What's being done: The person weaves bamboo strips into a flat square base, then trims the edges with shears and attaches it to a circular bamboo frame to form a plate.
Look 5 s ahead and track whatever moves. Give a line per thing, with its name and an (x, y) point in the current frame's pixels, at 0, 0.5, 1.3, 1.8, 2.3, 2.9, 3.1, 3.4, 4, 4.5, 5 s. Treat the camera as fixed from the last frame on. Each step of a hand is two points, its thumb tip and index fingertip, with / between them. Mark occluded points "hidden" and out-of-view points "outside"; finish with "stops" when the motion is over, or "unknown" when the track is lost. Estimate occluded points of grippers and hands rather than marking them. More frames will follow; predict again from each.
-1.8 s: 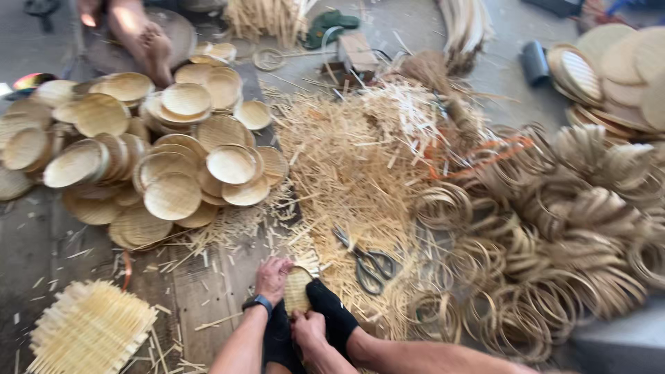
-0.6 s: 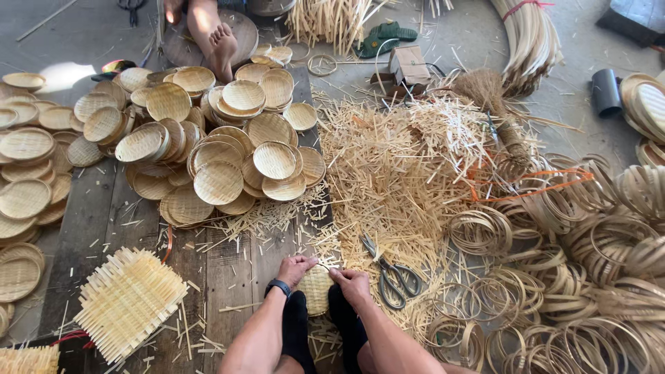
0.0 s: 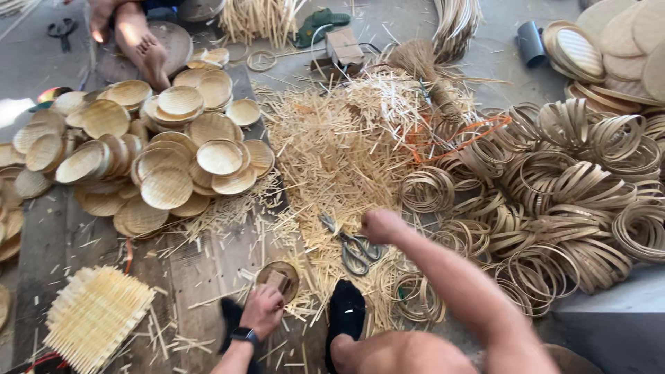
metal shears: (351, 246) (344, 248) (318, 261) (322, 261) (328, 263) (331, 264) (321, 266) (325, 265) (326, 270) stops
round wooden mold with block handle: (277, 280) (275, 260) (279, 264) (280, 272) (281, 276) (275, 274) (281, 275) (283, 277) (285, 279) (287, 286) (280, 282)
woven bamboo plate base: (295, 272) (291, 252) (277, 250) (274, 257) (275, 261) (272, 260) (277, 262) (276, 262) (280, 262) (284, 266) (280, 267)
thin bamboo ring: (277, 282) (275, 261) (279, 265) (280, 272) (281, 276) (275, 275) (281, 276) (283, 278) (285, 280) (286, 285) (280, 284)
left hand: (282, 309)/(282, 303) (279, 272)/(273, 251) (288, 275)/(274, 253) (290, 281)/(277, 260) (285, 286)/(279, 265) (291, 279)/(280, 264) (295, 283)/(288, 265) (291, 286)/(280, 270) (282, 295)/(288, 274) (283, 295)/(280, 273) (294, 290)/(288, 271)
right hand: (362, 230)/(367, 229) (350, 263)/(359, 248) (329, 277)/(339, 256) (341, 262)/(345, 255) (341, 262)/(350, 257) (335, 275)/(351, 255) (330, 275)/(344, 259) (331, 273)/(344, 257) (339, 268)/(346, 260) (343, 270)/(351, 262) (336, 272)/(346, 259)

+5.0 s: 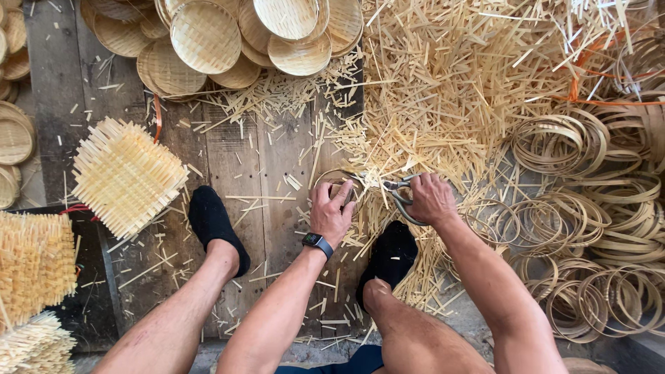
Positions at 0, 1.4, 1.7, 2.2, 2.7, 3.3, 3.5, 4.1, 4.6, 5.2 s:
metal shears: (395, 187) (446, 164) stops
round wooden mold with block handle: (339, 191) (350, 199) (353, 206) (350, 188) (355, 172) (374, 194) (366, 199) (387, 198) (358, 187) (349, 178)
woven bamboo plate base: (343, 173) hidden hidden hidden hidden (363, 188) (356, 193) (289, 121) outside outside
woven bamboo plate base: (128, 177) (128, 177) (128, 177) (128, 177) (128, 177) (128, 177) (128, 177) (128, 177) (128, 177) (117, 165)
thin bamboo ring: (338, 192) (349, 198) (352, 205) (350, 191) (358, 177) (367, 189) (359, 194) (289, 121) outside outside
left hand: (352, 205)/(351, 182) (337, 173)/(325, 163) (345, 190)/(341, 181) (331, 177)/(330, 171) (340, 191)/(341, 190) (347, 199)/(346, 183) (357, 179)/(356, 168) (255, 110)/(265, 111) (344, 180)/(345, 180) (176, 190)/(159, 180)
right hand: (404, 194)/(420, 183) (383, 193)/(391, 184) (370, 194)/(371, 192) (372, 196)/(370, 199) (375, 187)/(376, 193) (373, 195)/(378, 194) (359, 203)/(370, 196) (395, 202)/(392, 196) (382, 184)/(365, 185) (367, 185)/(361, 184)

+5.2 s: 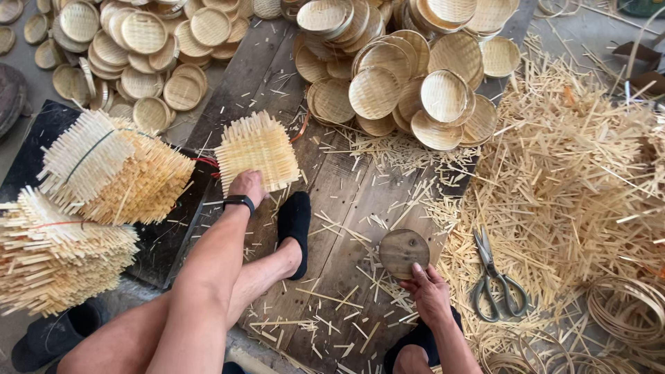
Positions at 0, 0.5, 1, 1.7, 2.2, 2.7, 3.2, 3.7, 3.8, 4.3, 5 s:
woven bamboo plate base: (256, 154) (286, 133) (404, 247) (398, 251) (420, 256) stops
thin bamboo ring: hidden hidden hidden hidden (489, 291) (462, 327) (442, 322) (426, 261) (426, 262) (427, 259) (425, 257)
left hand: (265, 194)/(259, 180) (282, 136)/(285, 135) (393, 270)/(394, 250) (380, 245)/(372, 230) (455, 245)/(455, 228) (456, 239)/(457, 270) (435, 227)/(432, 268) (420, 213)/(417, 229) (423, 214)/(411, 230) (417, 210)/(410, 225) (427, 226)/(414, 237)
right hand: (418, 266)/(411, 264) (418, 263)/(414, 260) (418, 266)/(418, 263) (495, 297)/(505, 295) (516, 312)/(510, 308) (481, 291)/(474, 277) (433, 279)/(440, 271) (475, 240)/(454, 250) (475, 239)/(457, 258) (478, 237)/(458, 253) (459, 242)/(460, 267)

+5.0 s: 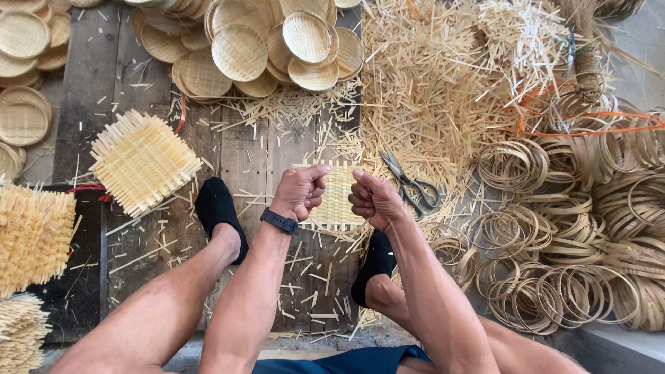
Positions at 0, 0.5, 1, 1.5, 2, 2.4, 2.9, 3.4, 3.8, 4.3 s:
left hand: (326, 167)/(319, 183) (309, 190)/(306, 188) (305, 196)/(303, 193) (304, 188)/(300, 183) (307, 190)/(304, 187) (311, 183)/(304, 185) (312, 181)/(301, 182) (335, 173)/(336, 174) (338, 175)/(331, 182) (335, 178)/(331, 182)
right hand: (358, 169)/(368, 190) (355, 194)/(358, 192) (351, 197)/(356, 197) (348, 189)/(352, 188) (352, 190)/(355, 188) (351, 191)/(353, 190) (351, 183)/(356, 187) (308, 211)/(310, 226) (347, 202)/(351, 207) (349, 190)/(350, 198)

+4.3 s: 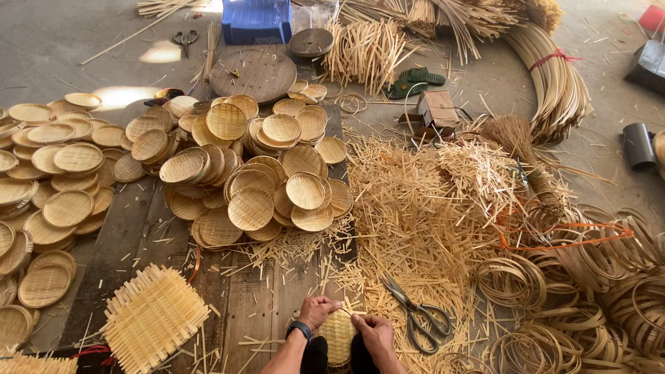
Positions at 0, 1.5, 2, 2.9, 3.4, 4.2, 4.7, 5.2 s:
metal shears: (415, 313) (400, 313) (427, 362) (397, 329) (380, 326) stops
round wooden mold with block handle: hidden (318, 336) (328, 320) (331, 316) (332, 317) (330, 323) stops
woven bamboo plate base: (337, 332) (336, 352) (340, 304) (336, 298) (331, 300) (321, 305) (328, 305) (334, 307)
thin bamboo ring: (337, 335) (318, 336) (328, 321) (331, 317) (332, 318) (330, 323) (332, 325) (334, 327)
left hand: (339, 304)/(336, 308) (327, 346)/(320, 320) (331, 333)/(331, 306) (343, 328)/(339, 308) (341, 331)/(331, 306) (336, 343)/(335, 311) (331, 341)/(332, 318) (342, 339)/(342, 319)
right hand: (354, 315)/(356, 324) (410, 340)/(419, 319) (425, 373)/(434, 368) (393, 344)/(414, 343) (399, 328)/(404, 328) (395, 331)/(401, 326) (397, 329)/(404, 320) (386, 335)/(400, 321)

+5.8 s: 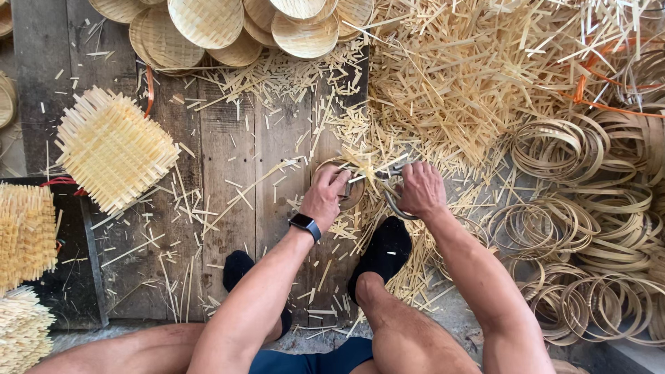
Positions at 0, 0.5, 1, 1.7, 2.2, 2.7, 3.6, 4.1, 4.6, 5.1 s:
metal shears: (389, 177) (385, 174) (386, 175) (450, 149) stops
round wooden mold with block handle: (341, 184) (335, 182) (333, 187) (356, 184) (358, 171) (355, 171) (371, 176) (372, 189) (374, 179) (345, 166)
woven bamboo plate base: (351, 163) hidden hidden hidden hidden hidden (354, 158) (347, 170) outside outside
thin bamboo ring: (340, 184) (334, 182) (333, 186) (352, 181) (352, 171) (351, 171) (356, 166) (347, 170) outside outside
left hand: (331, 194)/(348, 170) (338, 197)/(355, 181) (332, 196)/(353, 196) (357, 157)/(353, 152) (342, 148)/(338, 142) (334, 168)/(337, 170) (353, 156)/(355, 151) (344, 150)/(343, 148) (269, 60)/(290, 86) (305, 150)/(297, 135)
right hand: (398, 187)/(411, 172) (403, 181)/(415, 173) (398, 182)/(414, 182) (377, 178)/(378, 176) (386, 176)/(385, 177) (381, 176)/(382, 182) (367, 186)/(379, 176) (372, 190)/(369, 184) (386, 184)/(375, 181) (368, 173)/(362, 174)

